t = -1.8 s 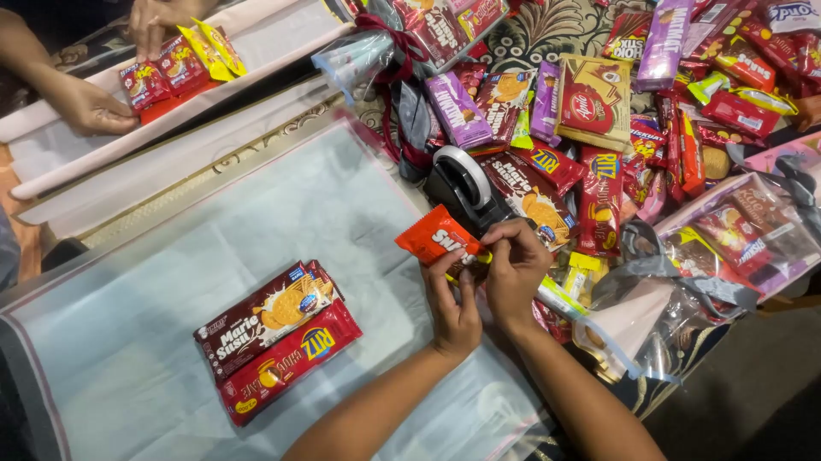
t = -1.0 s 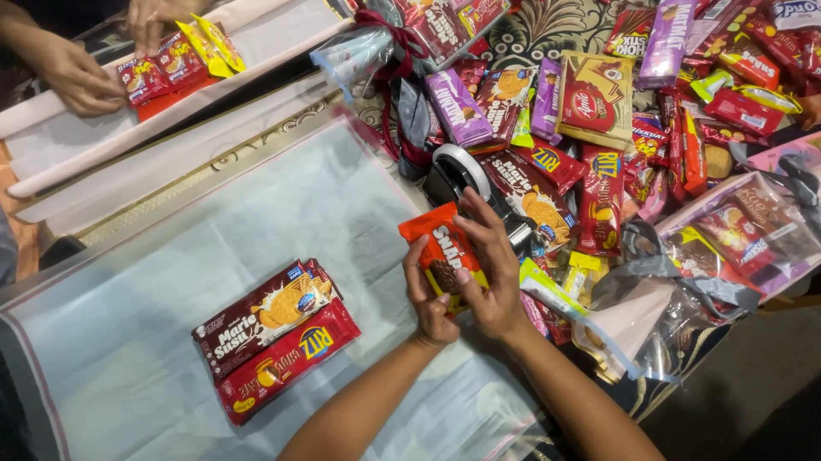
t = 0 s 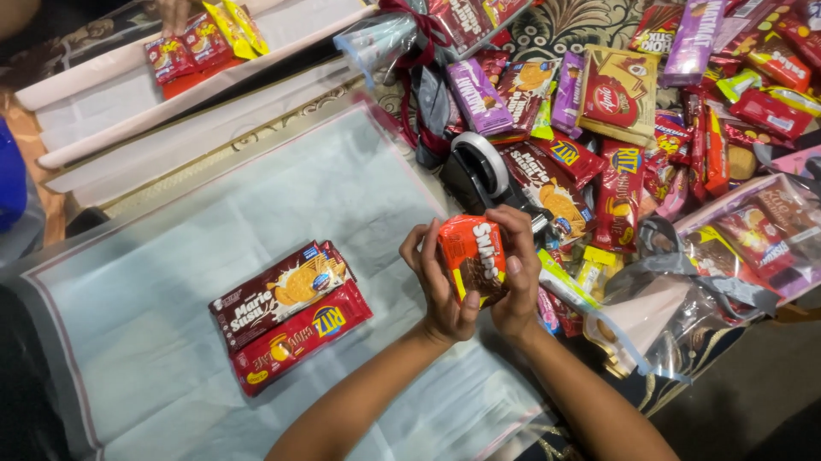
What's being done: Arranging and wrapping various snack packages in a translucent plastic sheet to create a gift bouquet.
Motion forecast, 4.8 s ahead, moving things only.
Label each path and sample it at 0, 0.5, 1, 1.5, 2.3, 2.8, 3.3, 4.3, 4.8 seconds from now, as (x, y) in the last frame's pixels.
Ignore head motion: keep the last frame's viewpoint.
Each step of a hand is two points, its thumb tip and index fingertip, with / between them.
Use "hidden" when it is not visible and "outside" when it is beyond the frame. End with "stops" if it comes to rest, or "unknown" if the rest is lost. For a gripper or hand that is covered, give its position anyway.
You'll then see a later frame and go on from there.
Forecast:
orange-red Snaps packet: (473, 257) (365, 362) (326, 287) (321, 288) stops
left hand: (482, 300)/(434, 223) (349, 387)/(326, 326) (287, 343)/(257, 304) (291, 342)/(287, 295) (292, 340)/(294, 296) (317, 336)/(311, 302) (322, 353)/(318, 303) (601, 282)/(635, 236) (644, 253)/(652, 204)
right hand: (518, 266)/(494, 215) (374, 435)/(366, 321) (325, 340)/(314, 249) (323, 336)/(306, 246) (323, 334)/(307, 247) (324, 336)/(306, 248) (319, 339)/(309, 255) (671, 221)/(682, 194) (693, 155)/(721, 129)

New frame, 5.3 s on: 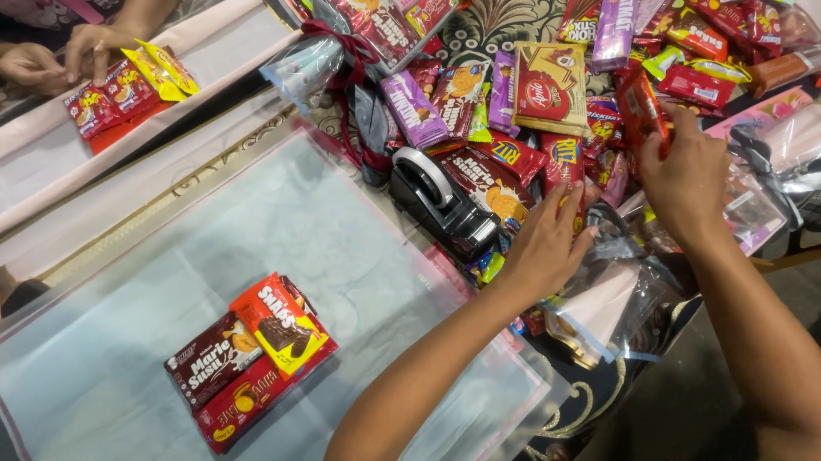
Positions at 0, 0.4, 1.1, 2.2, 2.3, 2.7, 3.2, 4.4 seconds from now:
orange-red Snaps packet: (280, 325) (280, 325) (280, 325) (280, 325) (268, 337) (293, 322) (287, 332) (281, 331)
orange-red Snaps packet: (644, 111) (574, 176) (432, 292) (180, 414) (181, 413) (198, 399) (200, 395) (208, 391)
left hand: (596, 227)/(579, 184) (580, 193)/(523, 135) (399, 262)/(400, 216) (166, 448)/(165, 414) (194, 433)/(174, 401) (256, 421)/(190, 366) (254, 417)/(189, 363) (466, 300)/(432, 248)
right hand: (658, 134)/(666, 106) (606, 181)/(617, 141) (442, 355)/(410, 228) (228, 450)/(157, 356) (239, 431)/(173, 333) (307, 373)/(244, 303) (303, 385)/(240, 309) (487, 206)/(500, 190)

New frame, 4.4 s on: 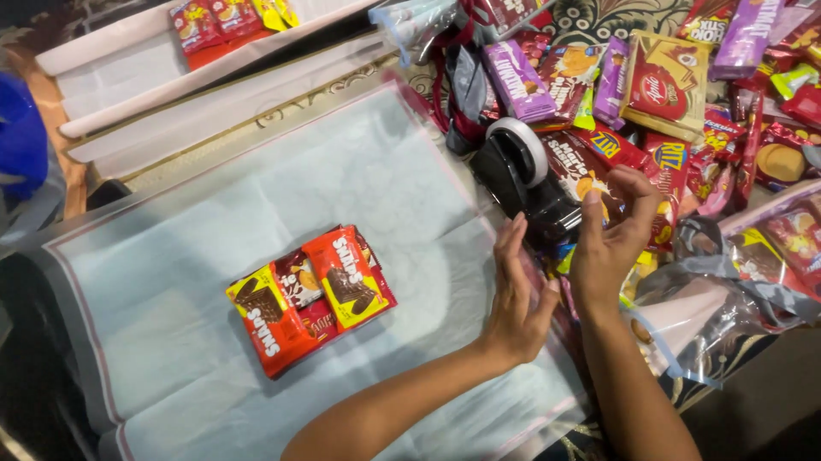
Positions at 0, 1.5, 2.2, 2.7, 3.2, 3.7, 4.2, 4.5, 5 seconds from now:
lime green snack bar: (567, 261) (537, 251) (531, 250) (527, 252) (526, 250) (526, 252) (534, 247) (525, 243) (474, 242)
lime green snack bar: (585, 109) (585, 109) (585, 109) (585, 109) (585, 109) (585, 109) (585, 109) (586, 108) (564, 158)
dark red Delicia snack bar: hidden (592, 283) (594, 284) (618, 249) (599, 256) (600, 254) (597, 268) stops
left hand: (553, 281)/(523, 223) (538, 274)/(527, 251) (536, 271)/(516, 242) (535, 272)/(519, 248) (533, 271)/(518, 247) (535, 271)/(519, 249) (535, 272)/(523, 251) (516, 263)/(525, 241) (484, 264)/(473, 228)
right hand: (598, 190)/(616, 176) (640, 236)/(642, 235) (579, 271)/(601, 254) (626, 223)/(622, 207) (601, 228)/(611, 203) (576, 248)/(589, 227) (622, 212)/(611, 183) (581, 166)/(584, 137) (582, 194)/(582, 199)

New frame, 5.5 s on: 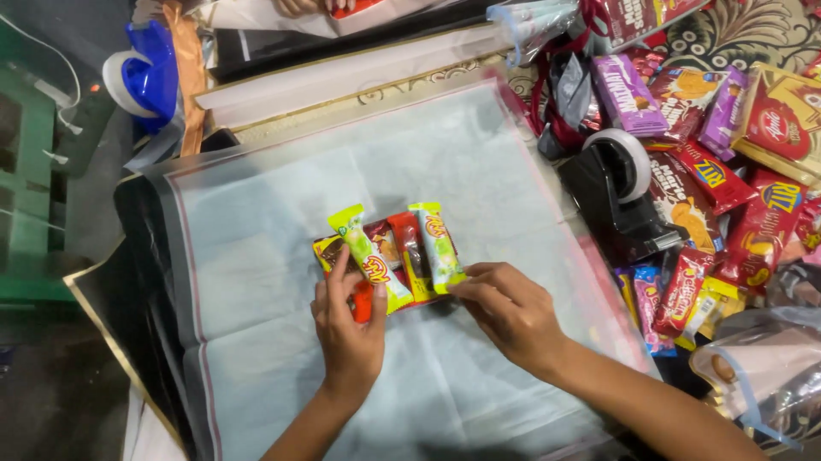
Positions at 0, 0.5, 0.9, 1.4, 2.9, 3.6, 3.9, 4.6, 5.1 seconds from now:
lime green snack bar: (439, 246) (383, 246) (389, 251) (393, 251) (401, 250) (409, 245) (435, 200) (463, 201) (463, 201)
left hand: (379, 288)/(346, 251) (381, 294)/(354, 266) (352, 304)/(339, 261) (370, 306)/(349, 270) (367, 302)/(361, 272) (387, 319)/(394, 294) (377, 313)/(376, 283) stops
right hand: (465, 294)/(456, 288) (405, 310)/(411, 294) (408, 303)/(397, 274) (411, 304)/(404, 275) (424, 288)/(415, 274) (429, 279)/(426, 268) (443, 254)/(443, 229) (405, 303)/(382, 296) (405, 304)/(383, 290)

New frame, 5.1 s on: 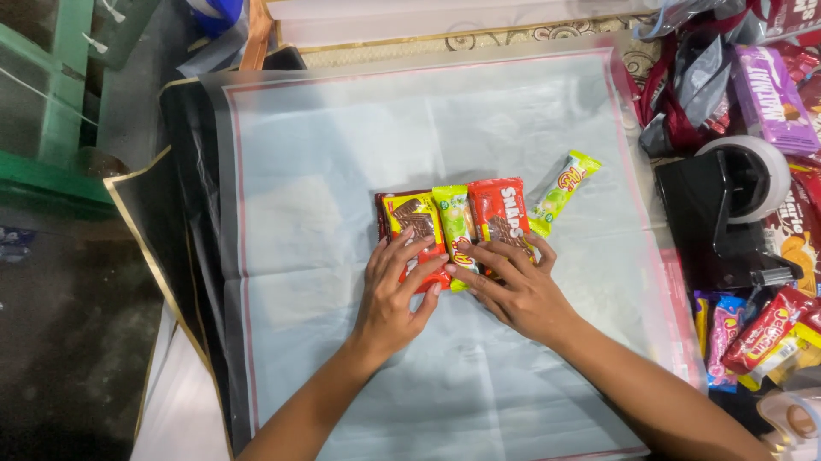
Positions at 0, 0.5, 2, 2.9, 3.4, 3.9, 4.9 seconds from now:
left hand: (439, 284)/(447, 259) (435, 282)/(445, 258) (455, 296)/(458, 257) (445, 287)/(456, 255) (446, 289)/(455, 255) (454, 294)/(456, 258) (445, 294)/(478, 280)
right hand: (470, 287)/(450, 268) (513, 261)/(498, 234) (480, 298)/(477, 223) (477, 289)/(481, 225) (470, 294)/(476, 232) (475, 282)/(483, 229) (502, 271)/(510, 216)

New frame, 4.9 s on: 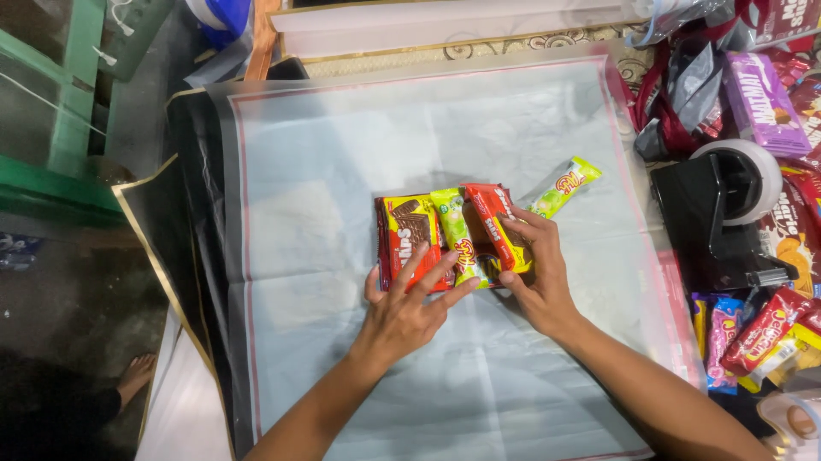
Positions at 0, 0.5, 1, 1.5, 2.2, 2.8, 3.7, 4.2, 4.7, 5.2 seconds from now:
left hand: (444, 297)/(476, 283) (452, 302)/(471, 281) (452, 300)/(470, 281) (455, 304)/(473, 280) (429, 279)/(416, 248) (441, 289)/(437, 252) (459, 301)/(467, 260) stops
right hand: (500, 274)/(507, 219) (491, 278)/(502, 229) (473, 283)/(486, 248) (482, 277)/(483, 256) (470, 288)/(462, 253) (470, 287)/(459, 251) (481, 282)/(484, 251) (468, 289)/(469, 255) (474, 272)/(484, 217) (473, 274)/(484, 220)

